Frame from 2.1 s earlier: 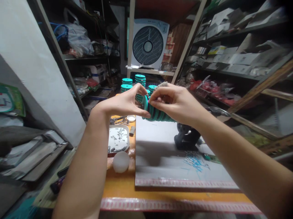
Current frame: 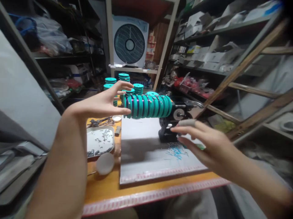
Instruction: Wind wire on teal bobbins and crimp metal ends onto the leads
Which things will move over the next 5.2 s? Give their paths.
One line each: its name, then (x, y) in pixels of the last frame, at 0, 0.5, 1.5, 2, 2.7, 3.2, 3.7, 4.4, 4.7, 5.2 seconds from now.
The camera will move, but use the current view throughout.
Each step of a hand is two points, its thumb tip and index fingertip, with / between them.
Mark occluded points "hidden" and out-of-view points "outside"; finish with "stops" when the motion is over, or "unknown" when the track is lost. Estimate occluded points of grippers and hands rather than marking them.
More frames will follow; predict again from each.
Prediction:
row of teal bobbins: (146, 106) (149, 105) (154, 103) (153, 104) (151, 105) (151, 105) (150, 103) (150, 103) stops
black winder crank handle: hidden (200, 133) (200, 133) (200, 133) (200, 133) (200, 133) (200, 133) (196, 131) (192, 122) (207, 126)
left hand: (130, 112)/(135, 90) (140, 114)/(142, 93) (164, 113)/(153, 99) (163, 116)/(154, 98) (156, 115)/(155, 98) (156, 115)/(155, 97) (119, 96)/(119, 87) (123, 106)/(120, 97) (123, 102)/(121, 96) (124, 98)/(122, 95)
right hand: (182, 139)/(173, 133) (164, 148)/(162, 149) (172, 97)/(169, 95) (172, 99)/(166, 99) (172, 105)/(162, 107) (172, 112)/(161, 105) (206, 119)/(202, 106) (204, 132)/(191, 133) (193, 124)/(186, 126) (215, 128)/(202, 124)

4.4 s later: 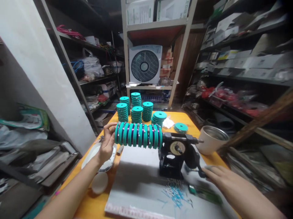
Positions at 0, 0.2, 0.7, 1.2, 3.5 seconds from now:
black winder crank handle: (205, 173) (201, 158) (213, 174) hidden (218, 179)
left hand: (115, 134)/(116, 125) (115, 131)/(116, 124) (115, 129)/(118, 123) (114, 128)/(117, 121) (101, 161)/(103, 154)
right hand: (219, 177)/(201, 172) (204, 161)/(196, 161) (231, 179)/(211, 166) unknown

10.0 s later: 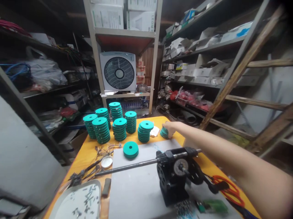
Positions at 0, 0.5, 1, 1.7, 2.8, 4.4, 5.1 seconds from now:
single teal bobbin: hidden (235, 216) outside outside outside outside outside
thin wire lead with metal ends: hidden hidden hidden hidden outside outside (137, 205)

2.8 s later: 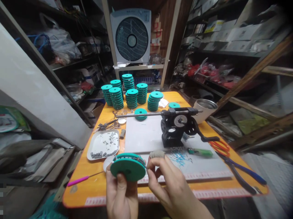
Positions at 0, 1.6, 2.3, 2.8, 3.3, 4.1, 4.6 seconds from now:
single teal bobbin: (129, 167) (107, 181) (117, 189) (119, 197) (116, 197) (113, 204) (137, 217)
orange-red handled scissors: (219, 146) (219, 146) (219, 146) (229, 140) (147, 199) (198, 162) (221, 146)
thin wire lead with metal ends: (133, 158) (152, 155) (143, 144) stops
left hand: (115, 168)/(113, 158) (118, 181)/(114, 171) (120, 177)/(119, 169) (123, 179)/(123, 175) (121, 182)/(114, 175) (116, 185)/(110, 177) (127, 187)/(129, 180)
right hand: (156, 168)/(152, 170) (166, 153)/(159, 151) (235, 160)/(230, 156) (229, 143)/(232, 135) (135, 196)/(133, 205) unknown

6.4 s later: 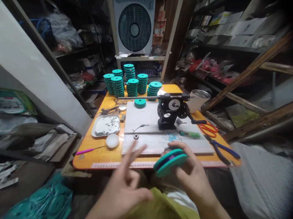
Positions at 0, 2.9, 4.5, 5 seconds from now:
single teal bobbin: (170, 162) outside (222, 200) outside
left hand: (155, 192)/(147, 153) outside/(144, 210) unknown

